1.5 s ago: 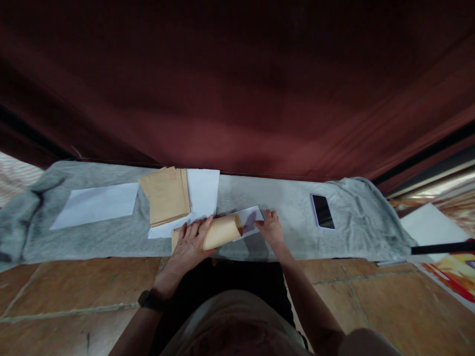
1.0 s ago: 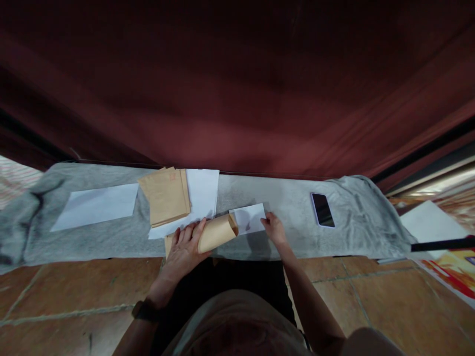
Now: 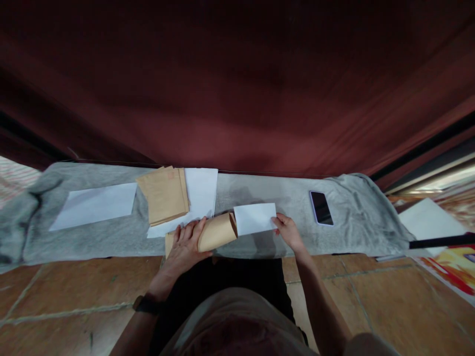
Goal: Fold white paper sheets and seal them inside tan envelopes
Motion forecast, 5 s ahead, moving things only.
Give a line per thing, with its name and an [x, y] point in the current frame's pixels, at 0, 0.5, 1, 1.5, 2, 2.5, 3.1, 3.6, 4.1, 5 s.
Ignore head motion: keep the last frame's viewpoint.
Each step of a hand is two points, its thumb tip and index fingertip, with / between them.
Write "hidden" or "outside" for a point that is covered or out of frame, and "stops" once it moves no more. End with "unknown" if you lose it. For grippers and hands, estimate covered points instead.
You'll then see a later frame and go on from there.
tan envelope: [201, 234] [202, 235] [213, 231] [216, 231] [217, 226] [228, 208] [239, 199] [237, 203] stops
folded white paper: [255, 219] [251, 224] [246, 222] hidden hidden hidden hidden hidden hidden hidden
left hand: [207, 249]/[204, 219] [208, 250]/[204, 219] [218, 248]/[217, 216] [220, 246]/[220, 215] [219, 238]/[223, 212] [222, 228]/[223, 205] [236, 218]/[234, 208] [226, 219]/[226, 205] [247, 195]/[248, 184] [247, 215]/[250, 204]
right hand: [272, 217]/[271, 223] [268, 224]/[268, 231] [248, 227]/[247, 235] [247, 229]/[245, 226] [245, 228]/[244, 230] [252, 222]/[250, 221] [247, 222]/[247, 219] [250, 225]/[243, 219] [247, 224]/[242, 218] [252, 224]/[245, 219]

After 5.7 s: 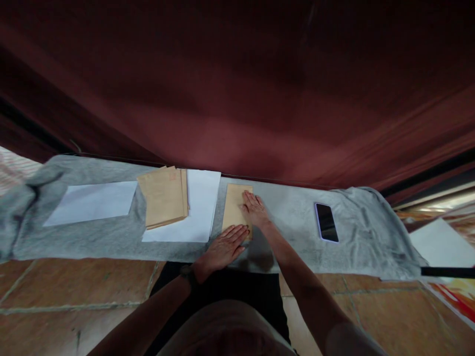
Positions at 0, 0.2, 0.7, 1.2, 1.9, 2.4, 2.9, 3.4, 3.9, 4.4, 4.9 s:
left hand: [244, 249]/[249, 232] [243, 247]/[249, 233] [241, 246]/[247, 235] [236, 247]/[243, 239] [234, 246]/[242, 238] [231, 241]/[238, 236] [229, 237]/[237, 232] [230, 246]/[237, 233] [250, 232]/[251, 219] [253, 211]/[253, 199] [245, 218]/[248, 208]
right hand: [243, 206]/[243, 194] [243, 204]/[244, 192] [243, 223]/[241, 209] [245, 243]/[240, 229] [236, 210]/[234, 199] [239, 223]/[234, 215] [245, 234]/[237, 226] [241, 250]/[239, 236] [245, 250]/[242, 239] stops

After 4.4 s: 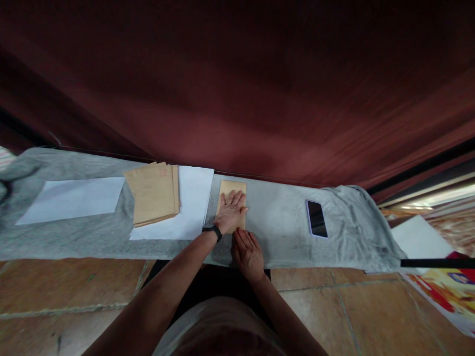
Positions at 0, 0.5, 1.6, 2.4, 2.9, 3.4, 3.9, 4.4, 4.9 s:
left hand: [245, 208]/[246, 196] [238, 215]/[241, 205] [228, 248]/[232, 232] [228, 249]/[230, 233] [228, 248]/[231, 232] [228, 248]/[231, 231] [226, 247]/[230, 232] [223, 248]/[219, 230] [227, 249]/[230, 233]
right hand: [237, 246]/[234, 232] [238, 247]/[234, 233] [233, 245]/[233, 231] [232, 231]/[233, 216] [235, 208]/[239, 197] [235, 211]/[239, 200] [231, 242]/[234, 227] [231, 249]/[234, 233] [234, 249]/[234, 233]

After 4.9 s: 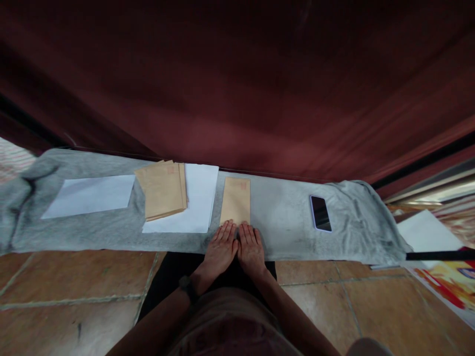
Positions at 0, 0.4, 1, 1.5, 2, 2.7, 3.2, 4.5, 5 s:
left hand: [233, 242]/[235, 226] [227, 227]/[226, 214] [247, 224]/[246, 213] [230, 222]/[228, 212] [225, 227]/[226, 212] [251, 202]/[250, 191] [249, 207]/[251, 196] [246, 235]/[252, 224] [245, 253]/[249, 237]
right hand: [239, 242]/[239, 227] [237, 241]/[242, 225] [250, 219]/[245, 221] [236, 227]/[222, 236] [241, 242]/[236, 230] [240, 241]/[238, 228] [241, 241]/[237, 228] [251, 239]/[244, 236] [243, 231]/[236, 224]

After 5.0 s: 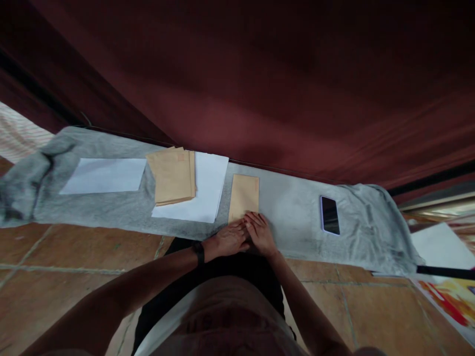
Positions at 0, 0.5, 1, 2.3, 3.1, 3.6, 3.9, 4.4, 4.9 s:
left hand: [249, 247]/[254, 231] [251, 247]/[256, 232] [250, 247]/[258, 231] [228, 231]/[237, 228] [235, 238]/[241, 226] [237, 237]/[241, 226] [238, 230]/[243, 221] [256, 209]/[259, 197] [259, 204]/[258, 189]
right hand: [249, 225]/[242, 218] [240, 208]/[234, 199] [236, 200]/[235, 189] [245, 232]/[244, 218] [251, 203]/[252, 192] [249, 216]/[249, 204] [247, 236]/[245, 221] [251, 239]/[244, 227] [252, 240]/[245, 227]

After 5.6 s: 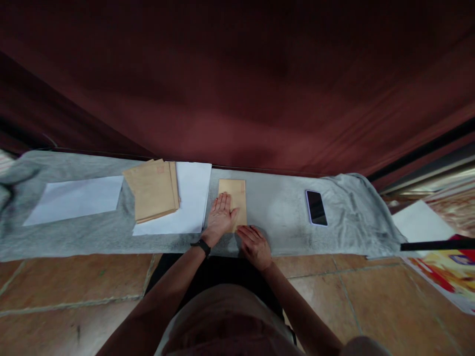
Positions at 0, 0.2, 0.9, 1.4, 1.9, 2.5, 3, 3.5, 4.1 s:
left hand: [235, 209]/[228, 196] [234, 209]/[224, 196] [247, 210]/[248, 199] [243, 222]/[247, 210] [238, 242]/[243, 226] [233, 251]/[236, 230] [228, 252]/[231, 232] stops
right hand: [243, 243]/[235, 233] [244, 243]/[235, 232] [244, 243]/[236, 233] [246, 242]/[238, 236] [248, 240]/[240, 237] [242, 245]/[240, 230] [231, 243]/[229, 229] [234, 213]/[234, 201] [220, 209]/[223, 197]

